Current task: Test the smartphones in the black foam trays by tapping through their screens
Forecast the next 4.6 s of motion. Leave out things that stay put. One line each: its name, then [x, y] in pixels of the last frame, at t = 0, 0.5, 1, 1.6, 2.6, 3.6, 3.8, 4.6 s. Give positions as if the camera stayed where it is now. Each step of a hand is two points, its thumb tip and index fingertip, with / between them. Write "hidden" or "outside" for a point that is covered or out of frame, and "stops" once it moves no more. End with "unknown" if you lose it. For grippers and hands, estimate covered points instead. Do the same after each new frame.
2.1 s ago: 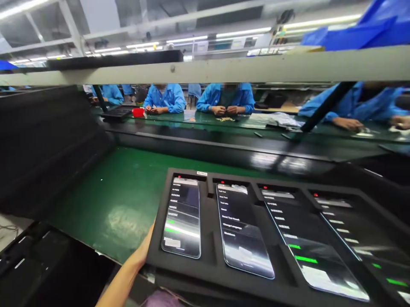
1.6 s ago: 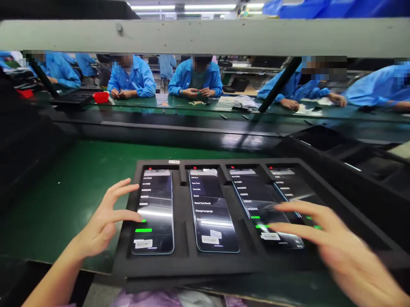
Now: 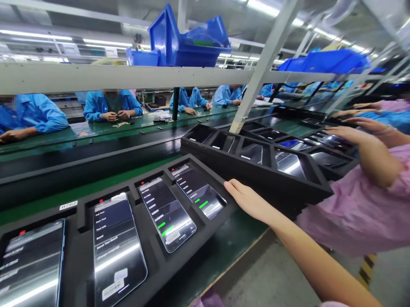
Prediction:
black foam tray with four phones: [138, 230] [195, 172] [256, 145] [241, 151] stops
right hand: [223, 183]/[227, 195] [332, 185]/[328, 182] [348, 162]/[357, 157] [191, 190]/[194, 178] [192, 178]/[195, 173] [166, 201]/[166, 193] [161, 208]/[166, 190] [166, 198]/[168, 196]

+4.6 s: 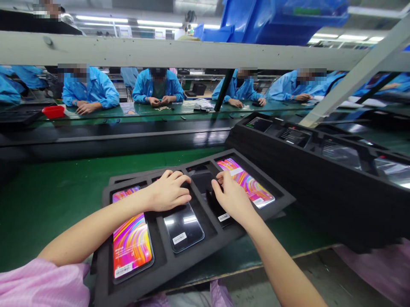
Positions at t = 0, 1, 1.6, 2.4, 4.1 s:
left hand: [190, 198]/[184, 200] [184, 224]/[186, 230] [121, 232]/[130, 230] outside/[120, 267] [96, 296]/[123, 256]
right hand: [215, 180]/[215, 179] [244, 196]/[228, 202] [272, 178]/[255, 189] [198, 218]/[185, 223] [244, 208]/[224, 208]

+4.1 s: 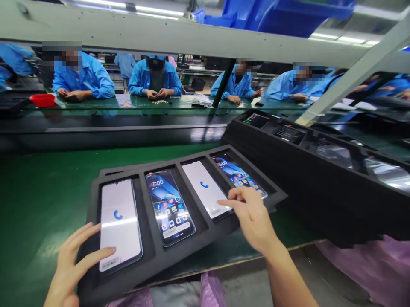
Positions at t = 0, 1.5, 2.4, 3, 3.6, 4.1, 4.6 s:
left hand: [78, 290]/[110, 250] [107, 280]/[133, 235] [108, 278]/[131, 233] [75, 280]/[108, 243] outside/[107, 245] outside/[108, 246] [74, 304]/[110, 240]
right hand: [236, 203]/[216, 203] [196, 211]/[182, 217] [249, 194]/[230, 193] [236, 202]/[219, 196] [137, 240]/[124, 242] [138, 240]/[127, 243] [136, 236]/[124, 235]

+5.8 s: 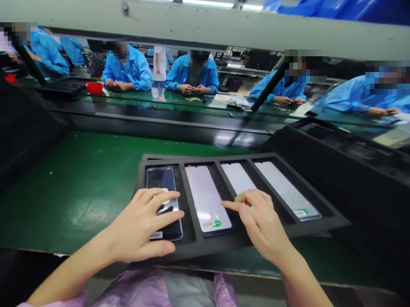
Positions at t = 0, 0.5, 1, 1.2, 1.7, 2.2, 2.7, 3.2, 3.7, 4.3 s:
left hand: [175, 248]/[184, 217] [210, 246]/[212, 219] [211, 246]/[210, 221] [209, 239]/[209, 213] [209, 236]/[209, 211] [212, 248]/[207, 223] [227, 240]/[220, 217] [269, 237]/[255, 214] [270, 233]/[257, 213] [265, 221]/[250, 208]
right hand: [242, 208]/[221, 204] [244, 214]/[222, 213] [244, 214]/[224, 217] [241, 212]/[222, 212] [246, 214]/[225, 212] [248, 216]/[226, 214] [298, 210]/[268, 203] [302, 210]/[273, 210] [297, 209]/[272, 212] [299, 208]/[268, 202]

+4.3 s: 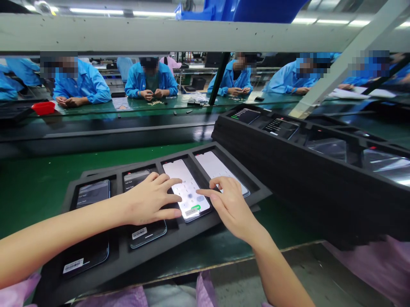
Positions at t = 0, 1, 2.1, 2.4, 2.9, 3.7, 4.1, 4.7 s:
left hand: [182, 215]/[182, 203] [191, 213]/[189, 200] [225, 199]/[224, 193] [224, 192]/[222, 185] [222, 193]/[221, 187] [228, 200]/[225, 193] [167, 207]/[180, 194] [45, 259]/[88, 231]
right hand: [213, 193]/[197, 193] [255, 179]/[232, 180] [251, 176]/[237, 186] [244, 175]/[227, 181] [252, 176]/[238, 187] [253, 174]/[239, 186] [256, 172]/[240, 181] [155, 210]/[145, 213]

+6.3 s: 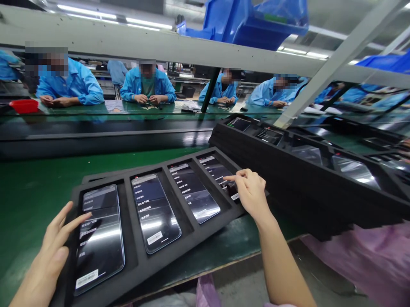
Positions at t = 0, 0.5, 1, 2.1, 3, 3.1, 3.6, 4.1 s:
right hand: [235, 176]/[220, 181] [186, 166]/[180, 178] [180, 170]/[175, 179] [221, 155]/[211, 164] [194, 172]/[185, 178] [189, 173]/[181, 178] [155, 183]/[149, 187] [216, 160]/[206, 167]

